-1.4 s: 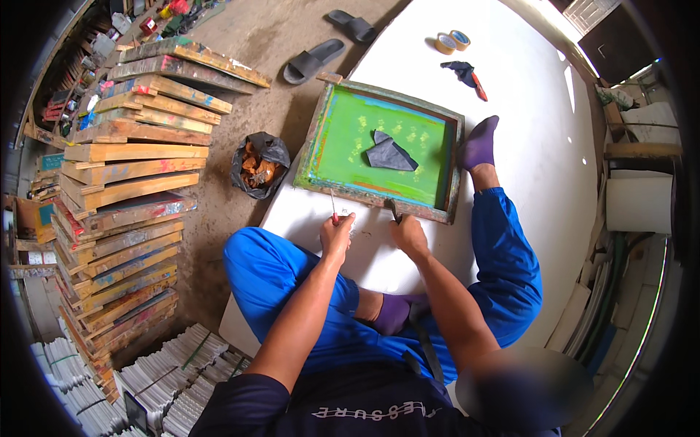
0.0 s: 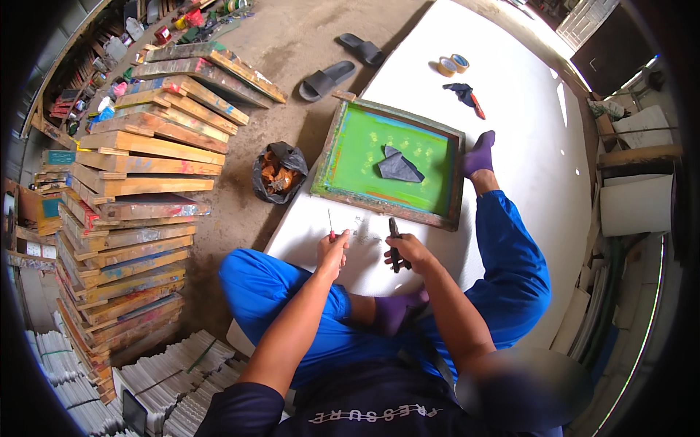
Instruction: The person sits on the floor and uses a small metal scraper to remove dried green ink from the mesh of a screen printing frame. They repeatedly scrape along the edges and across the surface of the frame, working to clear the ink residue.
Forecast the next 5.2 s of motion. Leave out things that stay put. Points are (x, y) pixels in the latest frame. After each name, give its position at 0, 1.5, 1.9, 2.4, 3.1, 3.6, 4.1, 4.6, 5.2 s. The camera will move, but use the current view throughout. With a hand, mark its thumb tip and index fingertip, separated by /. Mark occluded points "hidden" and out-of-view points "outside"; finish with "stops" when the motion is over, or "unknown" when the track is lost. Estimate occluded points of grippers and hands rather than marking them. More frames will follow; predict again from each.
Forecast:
black pliers: (395, 240) (400, 230) (368, 262) (392, 242) (403, 227) (401, 222) (385, 244) (372, 260) (399, 234)
right hand: (386, 239)/(386, 244) (393, 234)/(396, 239) (362, 264)/(358, 260) (384, 242)/(381, 243) (397, 228)/(398, 235) (399, 229)/(402, 236) (379, 249)/(385, 258) (362, 264)/(366, 270) (392, 231)/(393, 239)

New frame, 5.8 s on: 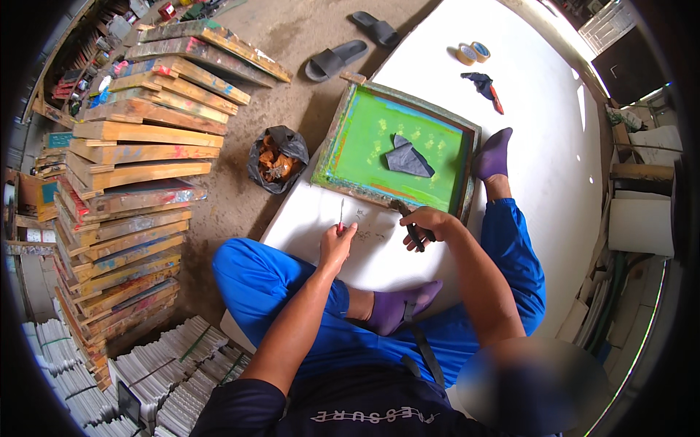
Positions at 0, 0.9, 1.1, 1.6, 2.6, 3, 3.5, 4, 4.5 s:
black pliers: (410, 223) (400, 226) (373, 250) (384, 245) (416, 217) (410, 219) (404, 224) (364, 252) (383, 241)
right hand: (402, 221)/(405, 228) (393, 230)/(397, 238) (371, 257)/(376, 262) (376, 251)/(380, 254) (409, 222)/(417, 229) (409, 227)/(411, 236) (399, 232)/(403, 234) (360, 263)/(359, 264) (374, 242)/(373, 244)

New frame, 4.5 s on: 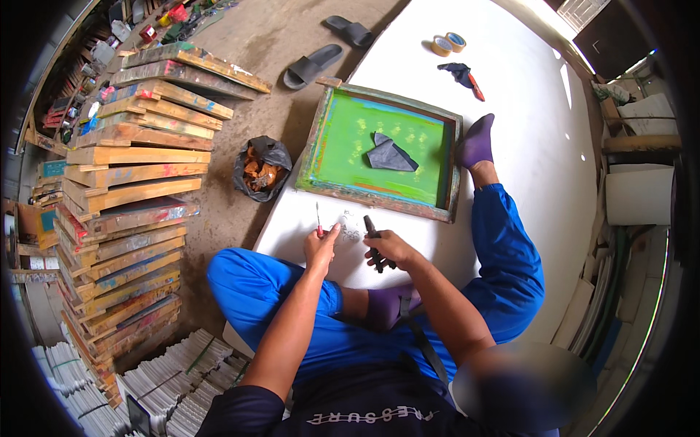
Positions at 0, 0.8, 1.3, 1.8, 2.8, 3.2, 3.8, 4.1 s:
black pliers: (374, 239) (393, 219) (389, 220) (380, 215) (362, 246) (357, 249) (381, 223) (381, 219)
left hand: (338, 224)/(332, 238) (345, 224)/(339, 237) (348, 223)/(342, 238) (339, 224)/(337, 235) (343, 229)/(347, 232) (336, 224)/(337, 229) (339, 222)/(337, 234) (340, 221)/(339, 235)
right hand: (365, 241)/(364, 244) (384, 219)/(390, 227) (384, 222)/(387, 230) (379, 217)/(383, 231) (360, 256)/(364, 258) (351, 259)/(349, 256) (374, 223)/(373, 227) (373, 219)/(374, 226)

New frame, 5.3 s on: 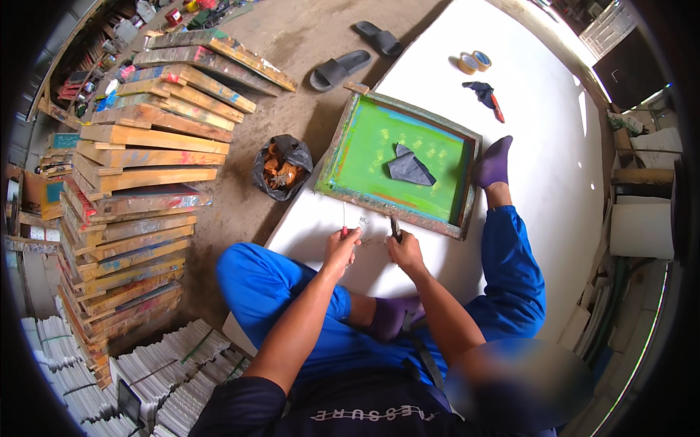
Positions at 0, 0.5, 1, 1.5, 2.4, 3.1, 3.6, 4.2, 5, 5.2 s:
black pliers: (396, 233) (369, 259) (395, 232) (396, 228) (371, 257) (391, 230) (391, 228) (388, 223) (366, 260) (385, 240)
left hand: (357, 229)/(358, 236) (351, 232)/(350, 240) (355, 232)/(350, 244) (358, 231)/(353, 244) (357, 235)/(357, 242) (355, 233)/(349, 245) (358, 232)/(353, 246) (362, 231)/(357, 243) (353, 233)/(352, 241) (351, 236)/(343, 245)
right hand: (388, 239)/(391, 245) (363, 258)/(361, 260) (390, 227)/(389, 233) (390, 230)/(391, 237) (364, 263)/(369, 269) (382, 230)/(386, 239) (382, 228)/(385, 236) (387, 229)/(390, 238) (361, 267)/(362, 263) (377, 245)/(381, 249)

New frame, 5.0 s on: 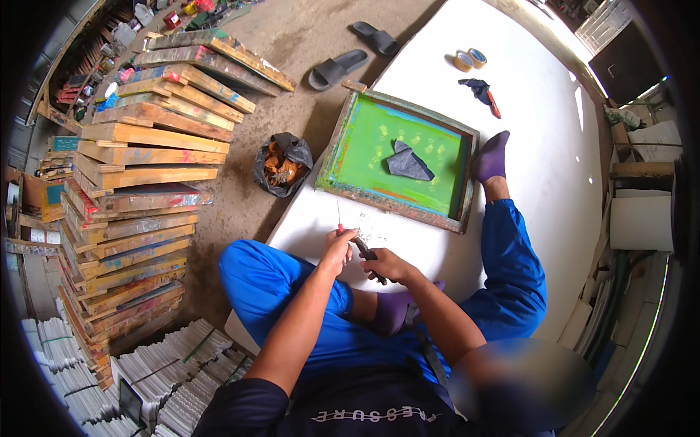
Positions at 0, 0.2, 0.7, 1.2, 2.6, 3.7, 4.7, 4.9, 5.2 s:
black pliers: (367, 256) (386, 235) (395, 222) (396, 217) (380, 241) (394, 223) (381, 236) (388, 226) (386, 224)
right hand: (362, 262)/(363, 259) (378, 241)/(382, 244) (387, 224)/(394, 231) (395, 225)/(398, 233) (372, 240)/(372, 246) (389, 224)/(390, 234) (372, 234)/(373, 241) (380, 221)/(380, 228) (378, 219)/(377, 225)

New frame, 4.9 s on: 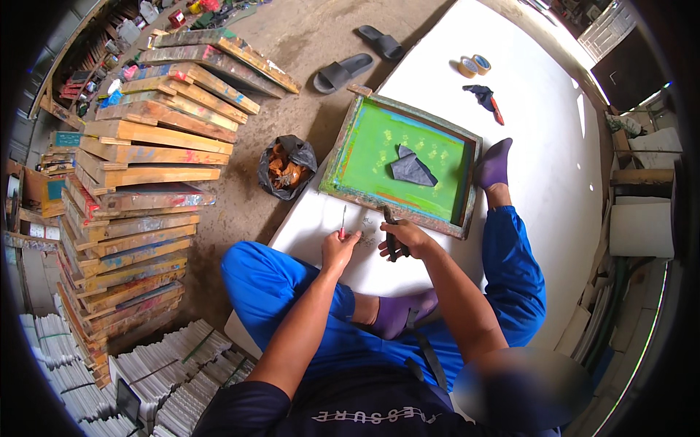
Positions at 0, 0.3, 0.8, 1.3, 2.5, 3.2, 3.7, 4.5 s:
red-handled screwdriver: (341, 229) (345, 230) (348, 229) (349, 230) (343, 232) (358, 225) (361, 224) (349, 227)
black pliers: (390, 231) (389, 228) (390, 226) (389, 226) (386, 246) (410, 220) (403, 220) (398, 225)
left hand: (358, 233)/(350, 242) (360, 233)/(352, 243) (362, 232)/(354, 241) (363, 232)/(356, 240) (357, 237)/(353, 243) (370, 230)/(362, 236) (372, 228)/(365, 235) (363, 230)/(357, 241)
right hand: (383, 225)/(382, 232) (381, 223)/(380, 229) (384, 223)/(382, 229) (383, 227)/(386, 235) (379, 254)/(384, 255) (407, 225)/(417, 231) (405, 225)/(408, 234) (394, 234)/(399, 237)

